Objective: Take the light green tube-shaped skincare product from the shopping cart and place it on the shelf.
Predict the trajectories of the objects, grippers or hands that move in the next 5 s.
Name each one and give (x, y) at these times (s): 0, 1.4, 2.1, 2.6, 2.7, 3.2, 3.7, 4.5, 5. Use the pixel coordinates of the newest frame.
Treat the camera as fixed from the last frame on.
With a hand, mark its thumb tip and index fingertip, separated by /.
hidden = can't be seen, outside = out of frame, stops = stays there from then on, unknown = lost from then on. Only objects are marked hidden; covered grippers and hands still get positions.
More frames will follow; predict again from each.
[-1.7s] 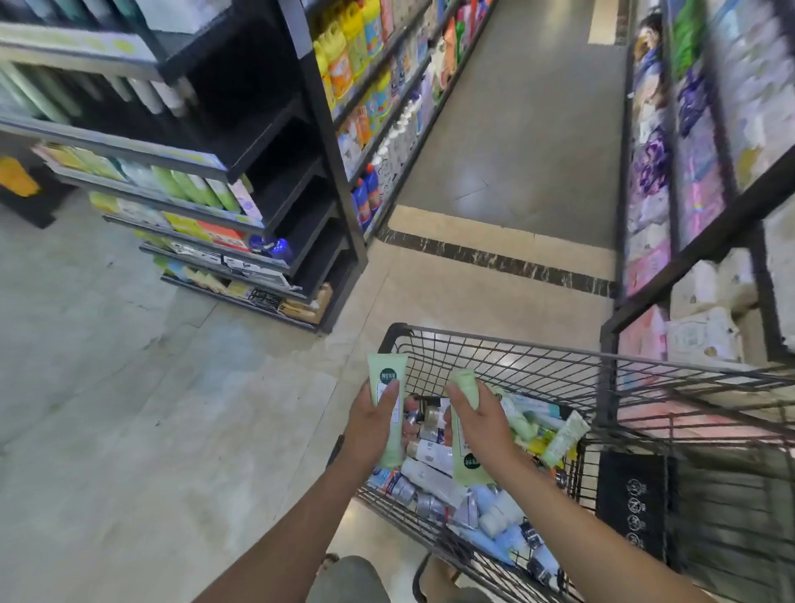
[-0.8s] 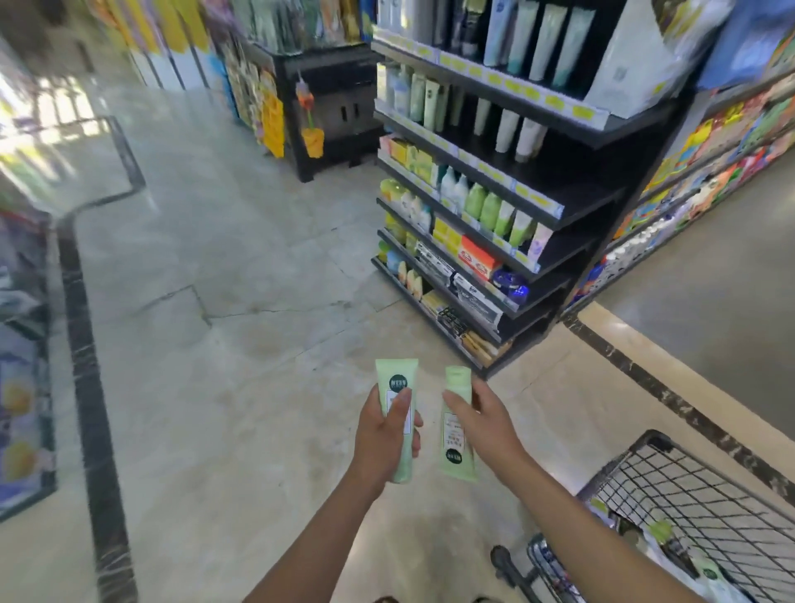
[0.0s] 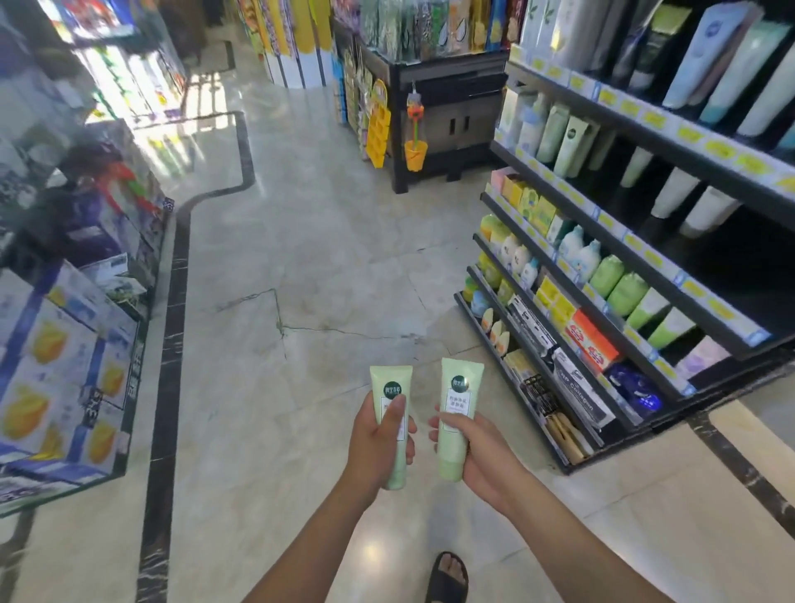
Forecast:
light green tube with dark round logo: (457, 416) (455, 177) (544, 167) (564, 134) (567, 137) (579, 150) (584, 160) (589, 165) (582, 139)
light green tube with dark round logo: (393, 423) (423, 170) (508, 154) (516, 134) (515, 132) (515, 136) (518, 137) (524, 137) (529, 143)
left hand: (401, 396)/(400, 410) (436, 168)/(437, 176) (523, 149)/(517, 167) (532, 134)/(527, 148) (531, 132)/(527, 147) (529, 140)/(527, 147) (532, 141)/(529, 149) (537, 141)/(534, 149) (543, 145)/(548, 152)
right hand: (439, 422)/(436, 413) (450, 183)/(448, 187) (538, 178)/(541, 175) (560, 152)/(569, 141) (565, 153)/(573, 141) (575, 165)/(588, 160) (571, 178)/(586, 179) (579, 180)/(590, 186) (569, 171)/(578, 170)

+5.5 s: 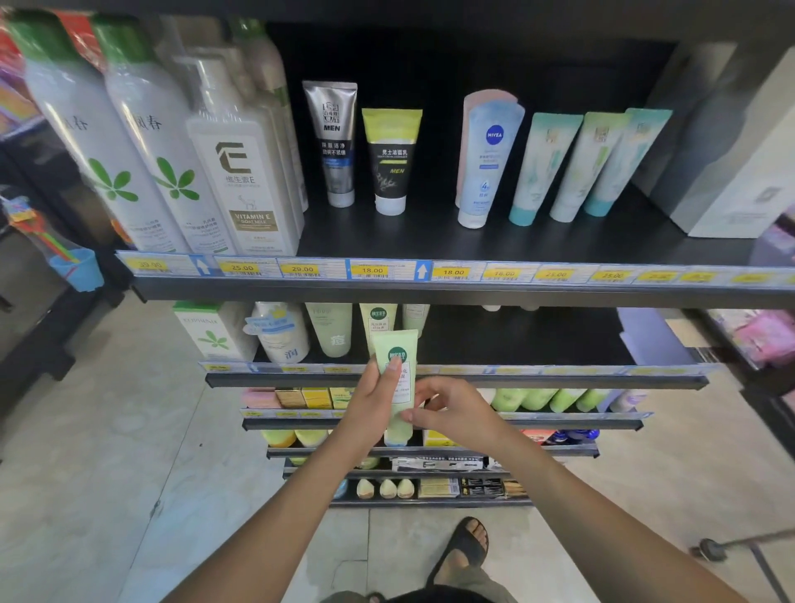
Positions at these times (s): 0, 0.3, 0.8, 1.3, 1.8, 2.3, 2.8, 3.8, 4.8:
light green tube with dark round logo: (397, 384) (394, 387) (419, 340) (413, 331) (414, 331) (414, 332) (412, 331) hidden hidden
left hand: (397, 359)/(403, 353) (389, 360)/(400, 359) (363, 390)/(349, 357) (362, 398)/(349, 359) (362, 398)/(348, 357) (361, 402)/(347, 359) (383, 402)/(364, 364) outside unknown
right hand: (401, 414)/(402, 400) (394, 419)/(396, 411) (415, 363)/(416, 343) (413, 348)/(415, 335) (414, 349)/(417, 338) (421, 356)/(424, 340) (475, 400)/(478, 375) outside unknown

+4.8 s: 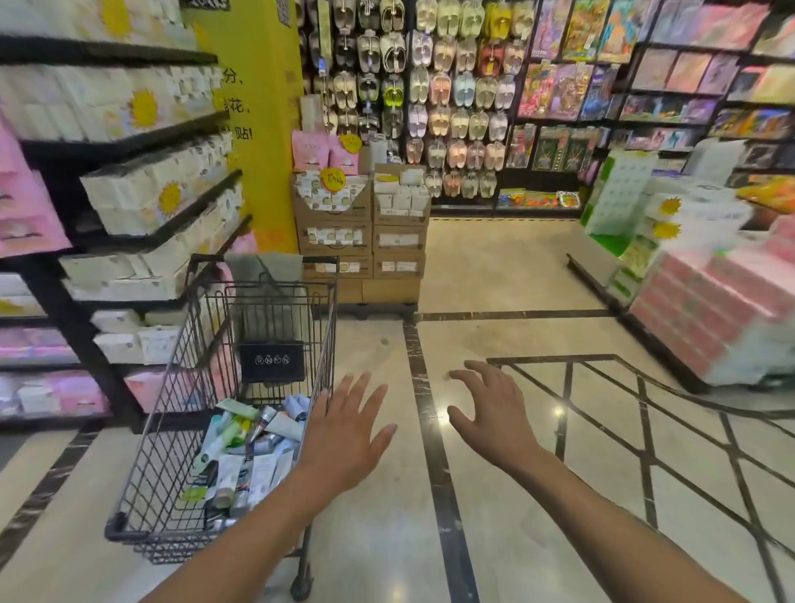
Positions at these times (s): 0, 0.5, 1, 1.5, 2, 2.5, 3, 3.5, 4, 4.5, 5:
light green tube with dark round logo: (238, 408) (238, 408) (238, 408) (238, 408) (238, 408) (232, 406) (236, 409) (244, 399) (236, 441) (243, 472) (233, 453)
light green tube with dark round logo: hidden hidden hidden hidden (203, 414) (203, 414) (203, 414) (203, 414) (203, 414) (202, 441) (215, 410)
left hand: (389, 420)/(378, 391) (376, 344)/(362, 332) (303, 326)/(287, 319) (239, 336)/(226, 348) (219, 384)/(207, 402) (239, 422)/(224, 432) (240, 412)/(232, 423) (226, 391)/(236, 392) (221, 437)/(222, 434) (221, 470)/(222, 468) (223, 439)/(219, 443)
right hand: (451, 407)/(451, 373) (416, 326)/(415, 304) (333, 305)/(325, 291) (260, 319)/(250, 310) (239, 370)/(230, 368) (237, 410)/(242, 402) (237, 407)/(242, 402) (246, 385)/(243, 395) (235, 413)/(224, 418) (226, 434)/(207, 439) (242, 416)/(229, 418)

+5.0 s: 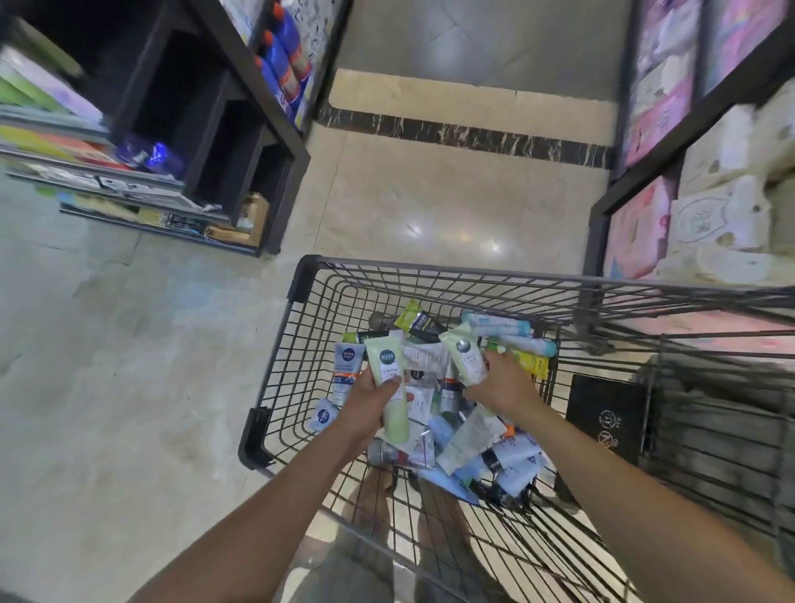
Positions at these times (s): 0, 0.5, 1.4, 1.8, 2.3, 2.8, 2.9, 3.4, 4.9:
light green tube with dark round logo: (391, 385) (300, 413) outside outside outside outside outside outside outside
light green tube with dark round logo: (467, 358) (382, 403) outside outside outside outside outside outside outside
left hand: (395, 380)/(398, 371) (309, 397)/(315, 387) outside outside outside outside outside outside outside
right hand: (463, 395)/(476, 368) (370, 422)/(384, 376) outside outside outside outside outside outside outside

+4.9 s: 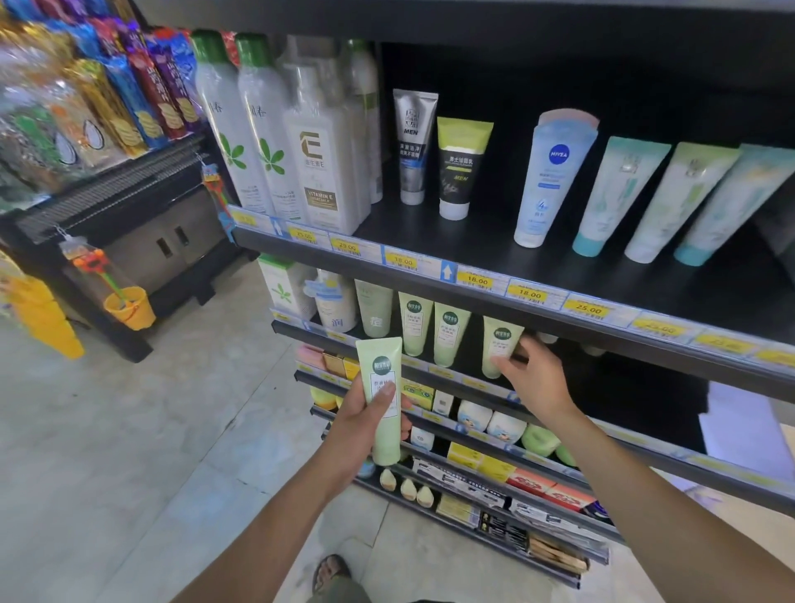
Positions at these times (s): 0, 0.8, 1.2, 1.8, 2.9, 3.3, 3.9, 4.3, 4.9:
light green tube with dark round logo: (384, 398) (384, 398) (383, 401) (454, 399) (493, 341) (489, 346) (488, 347) (480, 344) (480, 344)
light green tube with dark round logo: (499, 347) (493, 339) (489, 334) (493, 336) hidden hidden hidden hidden hidden
left hand: (389, 385)/(393, 379) (390, 384)/(392, 377) (389, 389)/(392, 379) (460, 389)/(462, 370) (439, 386)/(431, 354) (434, 393)/(429, 356) (441, 396)/(433, 362) (459, 415)/(453, 377) outside/(654, 554)
right hand: (495, 362)/(498, 343) (489, 359)/(498, 349) (485, 352)/(495, 341) (480, 423)/(475, 391) (493, 356)/(498, 341) (485, 360)/(490, 349) (495, 367)/(500, 351) (525, 399)/(530, 386) outside

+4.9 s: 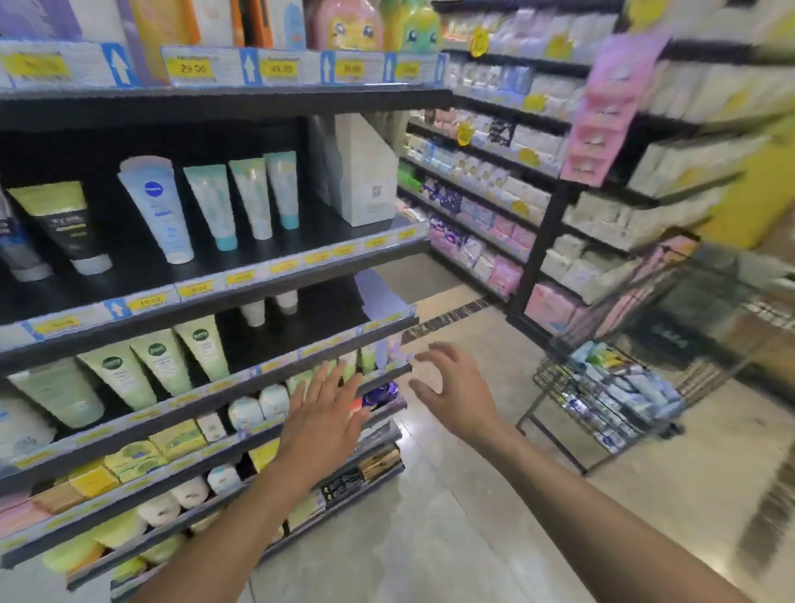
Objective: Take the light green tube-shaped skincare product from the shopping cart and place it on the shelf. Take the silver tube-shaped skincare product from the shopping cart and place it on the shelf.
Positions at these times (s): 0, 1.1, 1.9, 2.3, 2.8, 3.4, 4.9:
silver tube: hidden hidden hidden hidden hidden (666, 343) (639, 366)
left hand: (370, 406)/(362, 374) outside/(773, 423) (781, 371)/(763, 362) (777, 359)/(754, 352) (730, 336)/(707, 327) (660, 350)/(639, 345) (637, 371)/(639, 379)
right hand: (418, 381)/(422, 358) outside outside outside (759, 328)/(744, 327) (684, 342)/(674, 338) (648, 372)/(647, 368)

